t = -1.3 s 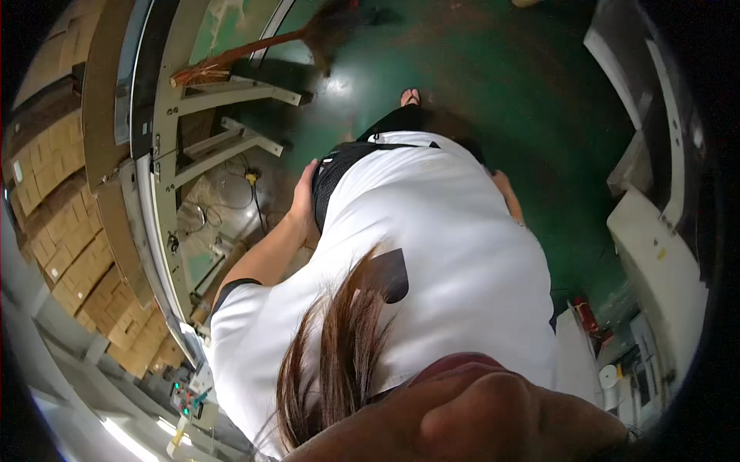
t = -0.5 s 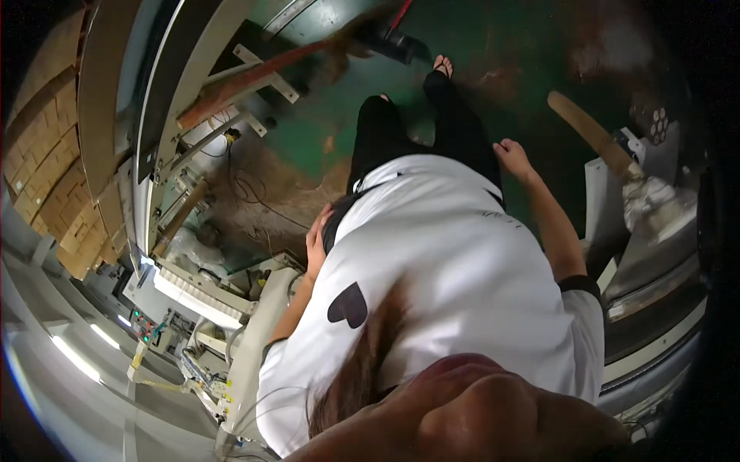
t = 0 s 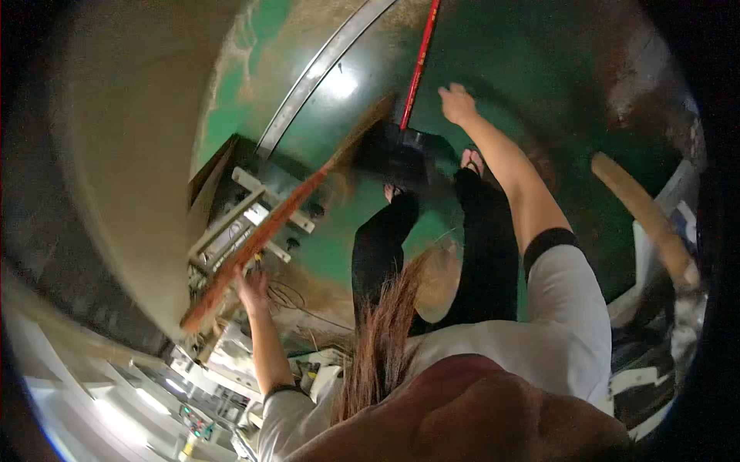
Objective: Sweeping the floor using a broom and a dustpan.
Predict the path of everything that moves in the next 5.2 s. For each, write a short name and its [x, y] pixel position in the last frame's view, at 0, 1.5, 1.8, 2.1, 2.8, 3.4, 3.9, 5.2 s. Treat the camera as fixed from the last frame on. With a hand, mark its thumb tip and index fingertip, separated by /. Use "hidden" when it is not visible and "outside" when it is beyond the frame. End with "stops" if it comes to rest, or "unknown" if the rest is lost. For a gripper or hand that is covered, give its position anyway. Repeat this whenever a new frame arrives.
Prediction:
straw broom with orange handle: [298, 196] [350, 125] [498, 139] [486, 172] [554, 185] [590, 181] [590, 62] hidden
black dustpan with red handle: [400, 144] [445, 151] [448, 137] [495, 171] [447, 159] [436, 166] [438, 70] hidden
left hand: [236, 270]/[241, 267] [397, 330]/[348, 247] [533, 284]/[549, 221] [542, 275]/[559, 227] [470, 289]/[462, 265] [431, 281]/[428, 265] [370, 159]/[367, 139] unknown
right hand: [445, 102]/[442, 93] [443, 204]/[440, 207] [510, 202]/[485, 200] [542, 220]/[515, 202] [602, 267]/[580, 249] [602, 332]/[608, 310] [622, 138]/[621, 127] unknown

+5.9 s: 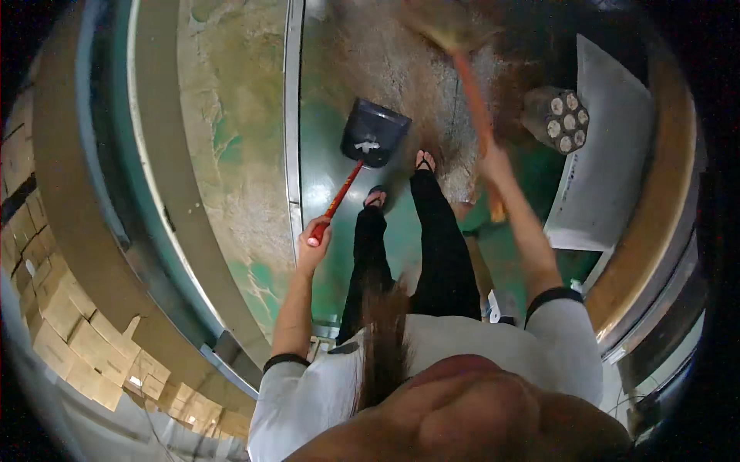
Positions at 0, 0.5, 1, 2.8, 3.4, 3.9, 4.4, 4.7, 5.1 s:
straw broom with orange handle: [471, 92] [410, 249] [424, 322] [414, 386] [471, 401] [522, 401] [545, 397] [563, 388] [581, 381]
black dustpan with red handle: [372, 139] [369, 180] [378, 197] [492, 383] [536, 386] [562, 389] [587, 379] [595, 374] [603, 366]
left hand: [329, 228]/[327, 220] [332, 215]/[331, 209] [338, 214]/[337, 208] [500, 378]/[502, 377] [544, 382]/[545, 381] [571, 386]/[572, 384] [592, 378]/[592, 376] [603, 375]/[603, 373] [609, 367]/[610, 365]
right hand: [480, 154]/[489, 130] [416, 315]/[429, 288] [401, 361]/[417, 351] [405, 392]/[406, 389] [464, 407]/[464, 404] [515, 406]/[514, 404] [536, 406]/[535, 404] [562, 390]/[561, 388] [574, 390]/[573, 386]

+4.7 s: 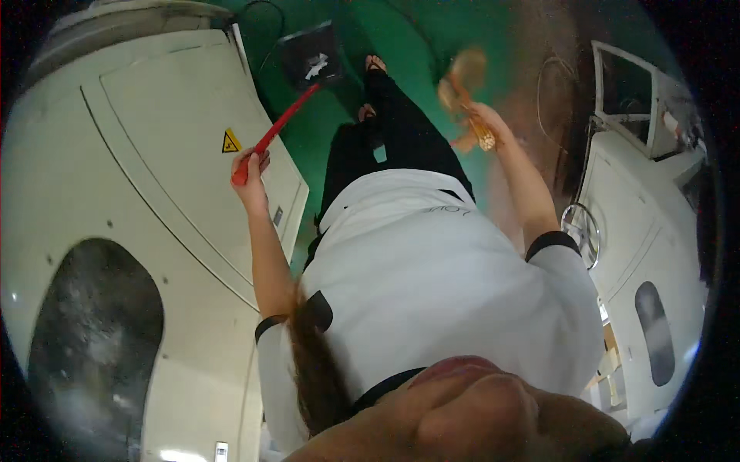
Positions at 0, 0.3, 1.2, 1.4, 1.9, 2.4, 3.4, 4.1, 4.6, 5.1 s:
straw broom with orange handle: [465, 99] [416, 13] outside outside outside outside hidden hidden hidden hidden
black dustpan with red handle: [311, 61] [271, 29] outside [222, 0] outside outside hidden hidden hidden hidden
left hand: [253, 154]/[252, 150] [226, 101]/[226, 98] [191, 61]/[193, 60] [190, 58]/[191, 57] [193, 60]/[193, 59] [193, 47]/[192, 45] outside unknown
right hand: [473, 106]/[466, 108] [458, 41]/[446, 50] [421, 3]/[422, 1] outside outside/[437, 0] outside unknown

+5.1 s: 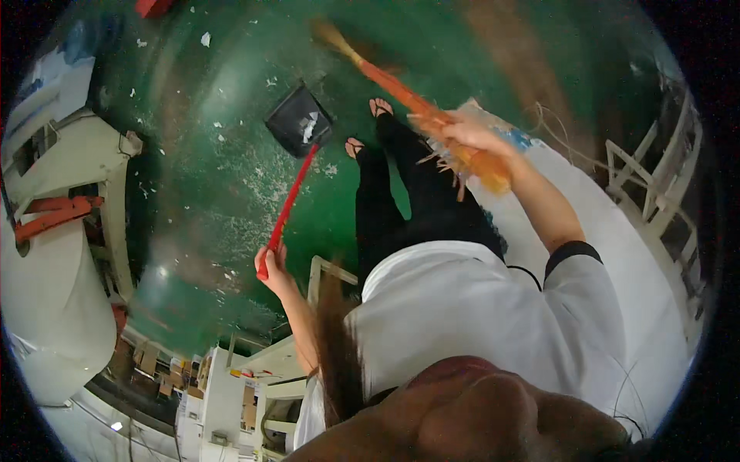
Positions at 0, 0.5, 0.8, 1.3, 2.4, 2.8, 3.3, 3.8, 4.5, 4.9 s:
straw broom with orange handle: [402, 95] [506, 88] [455, 108] [383, 131] outside outside [290, 43] outside outside outside
black dustpan with red handle: [301, 125] [274, 161] [284, 184] [253, 184] [268, 80] [274, 132] [272, 148] [247, 143] [199, 96] [213, 99]
left hand: [270, 252]/[267, 246] [251, 273]/[249, 268] [252, 292]/[249, 286] [239, 282]/[237, 277] [286, 213]/[284, 211] [318, 229]/[315, 228] [322, 233]/[320, 232] [313, 233]/[312, 232] [260, 182]/[264, 183] [283, 199]/[284, 198]
right hand: [440, 135]/[432, 121] [505, 126]/[512, 121] [444, 142]/[444, 142] [437, 180]/[432, 171] outside outside [342, 30]/[337, 30] outside outside outside

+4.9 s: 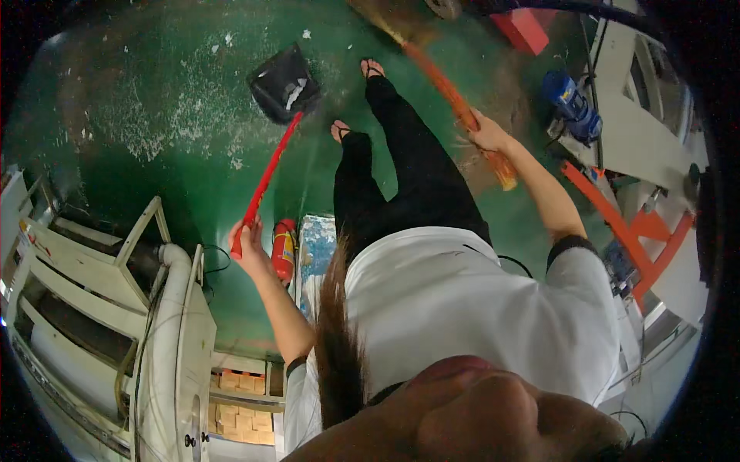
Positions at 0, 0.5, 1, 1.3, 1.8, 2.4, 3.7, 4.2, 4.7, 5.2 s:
straw broom with orange handle: [437, 79] [507, 122] [445, 137] [430, 158] [440, 157] [328, 134] outside outside outside outside
black dustpan with red handle: [286, 90] [276, 133] [306, 144] [302, 162] [288, 183] [256, 182] [248, 59] [243, 62] [242, 54] [247, 58]
left hand: [244, 228]/[241, 222] [255, 247]/[250, 242] [280, 264]/[275, 259] [286, 277]/[282, 271] [288, 291]/[284, 286] [264, 293]/[261, 289] [242, 183]/[241, 182] [228, 166]/[228, 165] [219, 144]/[218, 142] [240, 124]/[228, 129]
right hand: [475, 130]/[473, 101] [528, 179]/[531, 161] [447, 173]/[452, 154] [465, 194]/[454, 181] [451, 185]/[452, 187] [389, 166]/[389, 165] outside outside outside outside

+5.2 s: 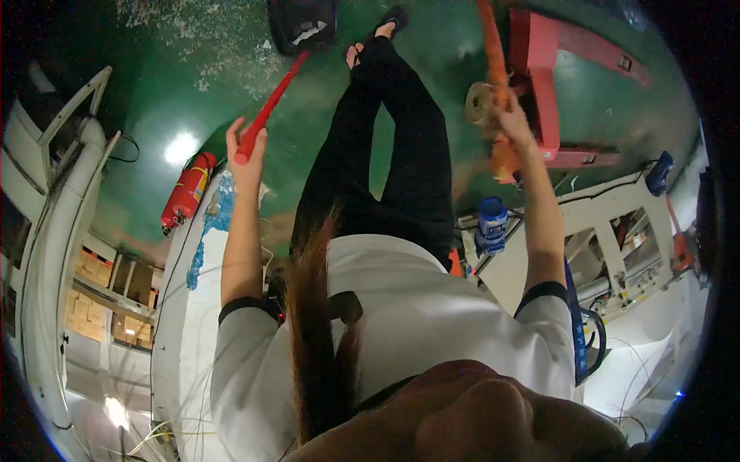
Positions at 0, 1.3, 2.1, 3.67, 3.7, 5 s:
straw broom with orange handle: [495, 60] [473, 71] [476, 52] [445, 32] [444, 31] [458, 44]
black dustpan with red handle: [303, 28] [290, 95] stops
left hand: [264, 130]/[248, 119] [427, 193]/[422, 187] [345, 60]/[341, 70] [354, 77]/[333, 64] [354, 77]/[333, 65] [342, 62]/[339, 67]
right hand: [492, 108]/[496, 92] [498, 144]/[500, 126] [536, 125]/[531, 106] [548, 149]/[546, 128] [548, 150]/[546, 129] [541, 168]/[539, 148]

